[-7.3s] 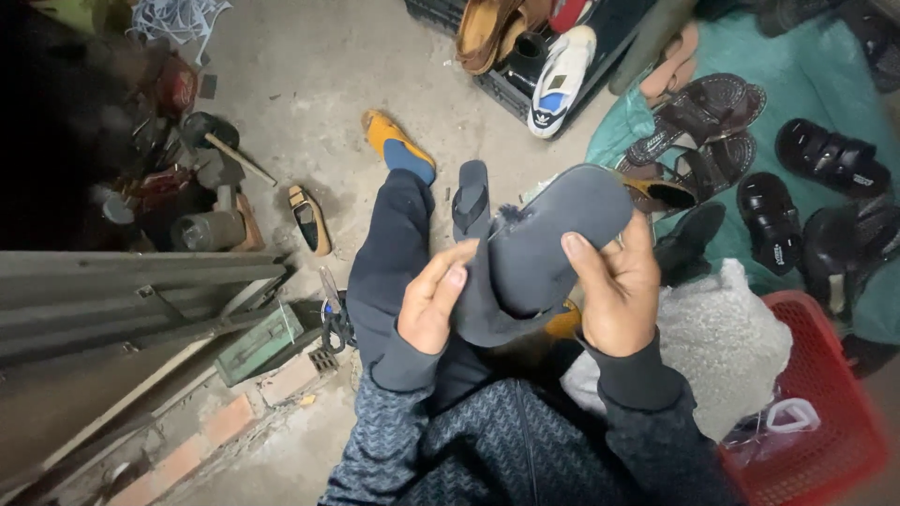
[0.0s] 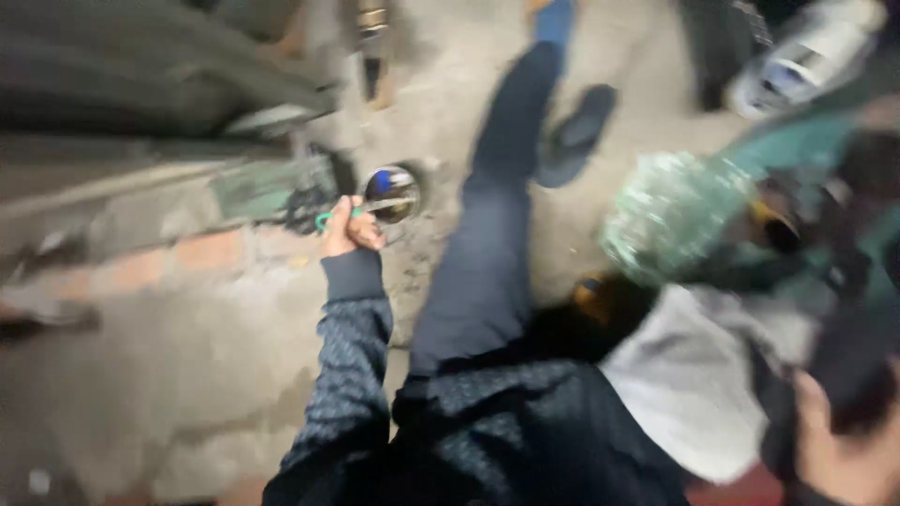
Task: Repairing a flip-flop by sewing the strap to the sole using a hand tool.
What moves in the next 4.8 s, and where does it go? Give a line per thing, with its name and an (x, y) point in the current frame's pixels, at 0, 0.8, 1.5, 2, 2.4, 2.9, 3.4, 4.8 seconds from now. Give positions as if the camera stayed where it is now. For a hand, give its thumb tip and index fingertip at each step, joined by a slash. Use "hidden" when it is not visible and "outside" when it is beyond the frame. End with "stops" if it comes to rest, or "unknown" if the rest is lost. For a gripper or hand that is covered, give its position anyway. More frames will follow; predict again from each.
dark grey flip-flop: (851, 358) (835, 378) (849, 388) (823, 377) (807, 375) (809, 369) (798, 377) (795, 377)
small knife with green handle: (354, 212) (725, 366) (719, 322) (747, 374) (751, 369) (763, 372) (742, 369) (711, 367)
left hand: (348, 202)/(362, 204) (714, 372)/(712, 367) (712, 340)/(709, 342) (732, 378)/(753, 368) (725, 375)/(757, 365) (728, 396)/(763, 377) (707, 388)/(741, 373) (699, 364)/(726, 364)
right hand: (811, 378)/(872, 366) (752, 419)/(789, 425) (792, 422)/(810, 414) (790, 418)/(800, 401) (803, 398)/(797, 382) (776, 388)/(785, 379) (777, 380)/(867, 358) (750, 389)/(876, 343)

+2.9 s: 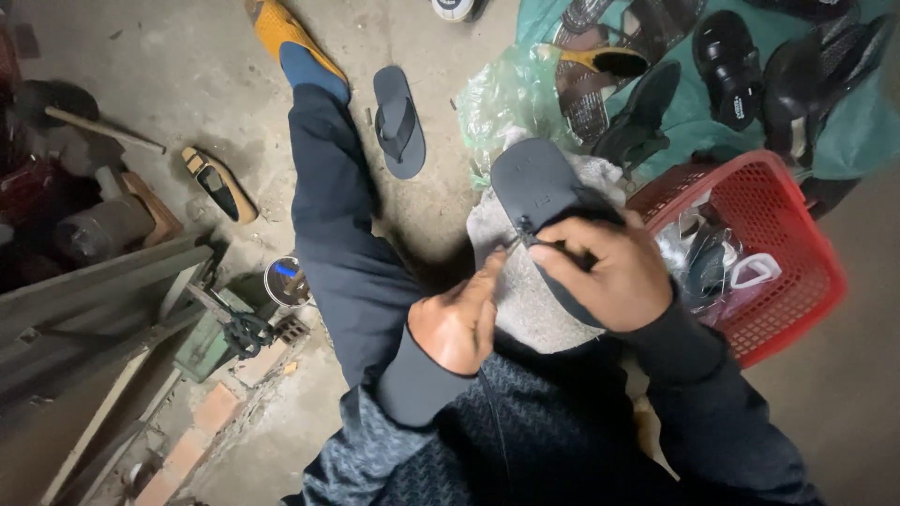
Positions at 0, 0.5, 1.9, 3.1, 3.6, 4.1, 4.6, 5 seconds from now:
dark grey flip-flop: (551, 218) (558, 228) (562, 227) (566, 218) (574, 226) (594, 221) (585, 230) (587, 224)
small knife with green handle: (503, 253) (509, 256) (516, 263) (518, 264) (531, 251) (549, 244) (537, 267) (540, 264)
left hand: (488, 294)/(508, 256) (489, 293)/(513, 258) (506, 267)/(525, 251) (503, 291)/(515, 273) (521, 273)/(532, 244) (548, 265)/(562, 237) (539, 274)/(549, 287) (537, 274)/(552, 249)
right hand: (538, 253)/(541, 240) (550, 241)/(588, 174) (549, 260)/(587, 155) (552, 252)/(583, 151) (550, 252)/(600, 156) (572, 242)/(620, 158) (547, 262)/(612, 164) (552, 256)/(610, 161)

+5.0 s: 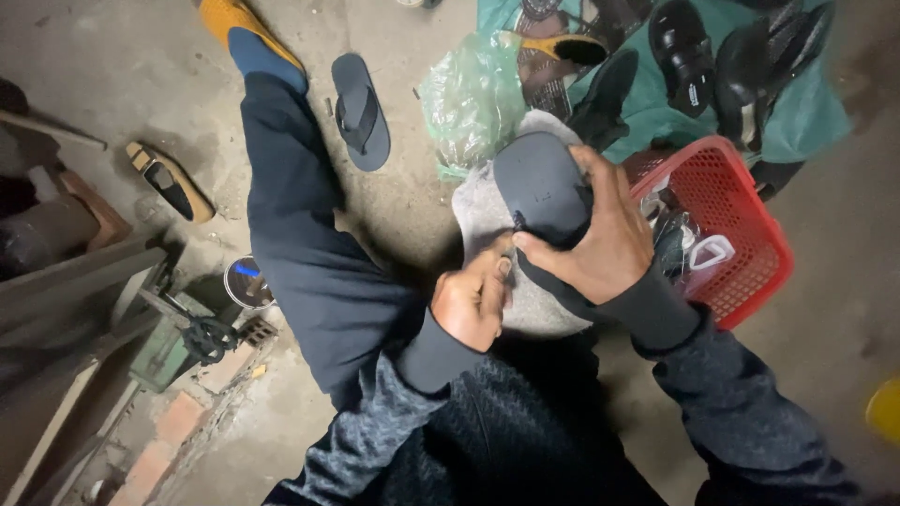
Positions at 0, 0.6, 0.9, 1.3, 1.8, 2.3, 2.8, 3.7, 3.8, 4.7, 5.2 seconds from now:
dark grey flip-flop: (551, 211) (549, 212) (550, 206) (546, 200) (555, 199) (553, 197) (565, 190) (558, 194) (557, 192) (556, 171) (584, 249)
small knife with green handle: (506, 253) (506, 247) (511, 247) (506, 245) (505, 234) (514, 234) (521, 232) (520, 230) (521, 229) (520, 220) (524, 257)
left hand: (504, 263)/(518, 237) (504, 267)/(514, 236) (509, 267)/(518, 233) (498, 282)/(507, 241) (492, 267)/(505, 231) (503, 266)/(516, 231) (517, 243)/(522, 243) (494, 251)/(517, 223) (493, 255)/(516, 224) (508, 232)/(520, 213) (511, 267)/(537, 249)
right hand: (519, 244)/(572, 147) (523, 243)/(574, 149) (523, 252)/(550, 216) (525, 242)/(539, 227) (528, 245)/(549, 224) (527, 241)/(553, 221) (538, 237)/(559, 211) (533, 241)/(565, 203) (532, 240)/(566, 203) (537, 213)/(556, 180) (555, 249)/(564, 186)

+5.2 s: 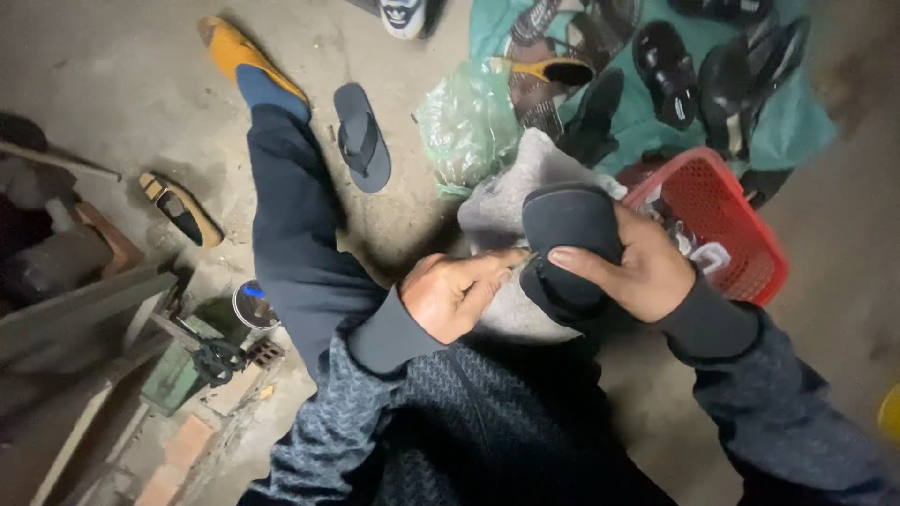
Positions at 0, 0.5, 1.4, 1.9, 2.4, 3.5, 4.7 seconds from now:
dark grey flip-flop: (571, 253) (598, 259) (571, 273) (568, 253) (568, 245) (559, 238) (567, 221)
small knife with green handle: (515, 263) (401, 279) (504, 238) (517, 251) (517, 244) (504, 248) (521, 217)
left hand: (503, 272)/(527, 254) (392, 300)/(411, 277) (508, 258)/(513, 266) (497, 277)/(515, 256) (502, 269)/(527, 239) (501, 265)/(521, 249) (510, 230)/(529, 227)
right hand: (544, 254)/(549, 195) (571, 224)/(593, 170) (577, 228)/(581, 185) (572, 210)/(575, 175) (574, 205)/(577, 181) (570, 196)/(579, 176) (562, 194)/(569, 168)

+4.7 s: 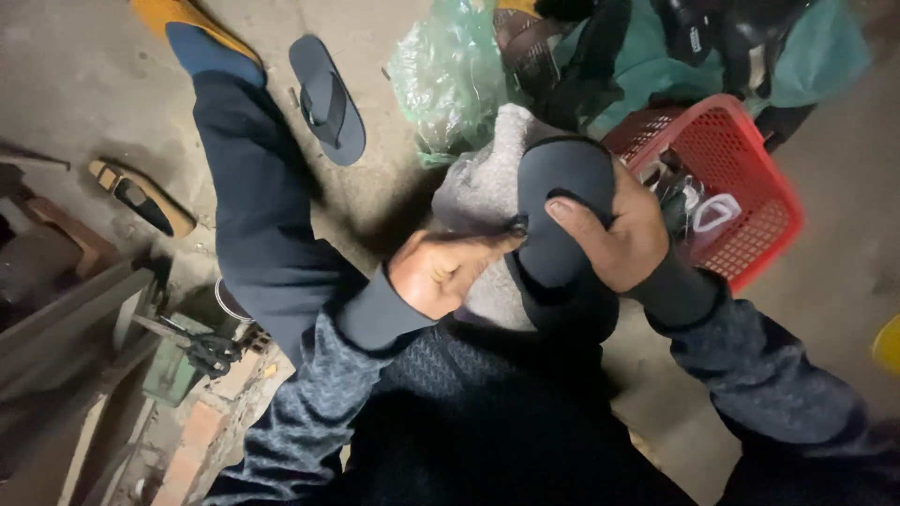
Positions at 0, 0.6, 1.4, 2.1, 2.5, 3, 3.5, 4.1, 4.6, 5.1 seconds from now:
dark grey flip-flop: (565, 232) (554, 250) (548, 247) (545, 241) (556, 222) (544, 239) (548, 238) (550, 228) (531, 355) (529, 443)
small knife with green handle: (512, 236) (492, 266) (498, 244) (495, 238) (504, 219) (479, 265) (495, 247) (491, 242) (419, 375) (415, 505)
left hand: (498, 252)/(521, 247) (480, 304)/(504, 271) (482, 276)/(500, 246) (483, 261)/(504, 238) (493, 240)/(517, 223) (471, 289)/(492, 265) (482, 269)/(514, 249) (473, 268)/(500, 246) (444, 396)/(428, 363) (449, 468)/(421, 478)
right hand: (560, 200)/(567, 167) (555, 203)/(570, 174) (547, 203)/(558, 178) (544, 200)/(560, 171) (557, 190)/(571, 160) (551, 190)/(563, 162) (547, 197)/(565, 166) (544, 179)/(563, 147) (587, 317)/(585, 257) (629, 448)/(686, 381)

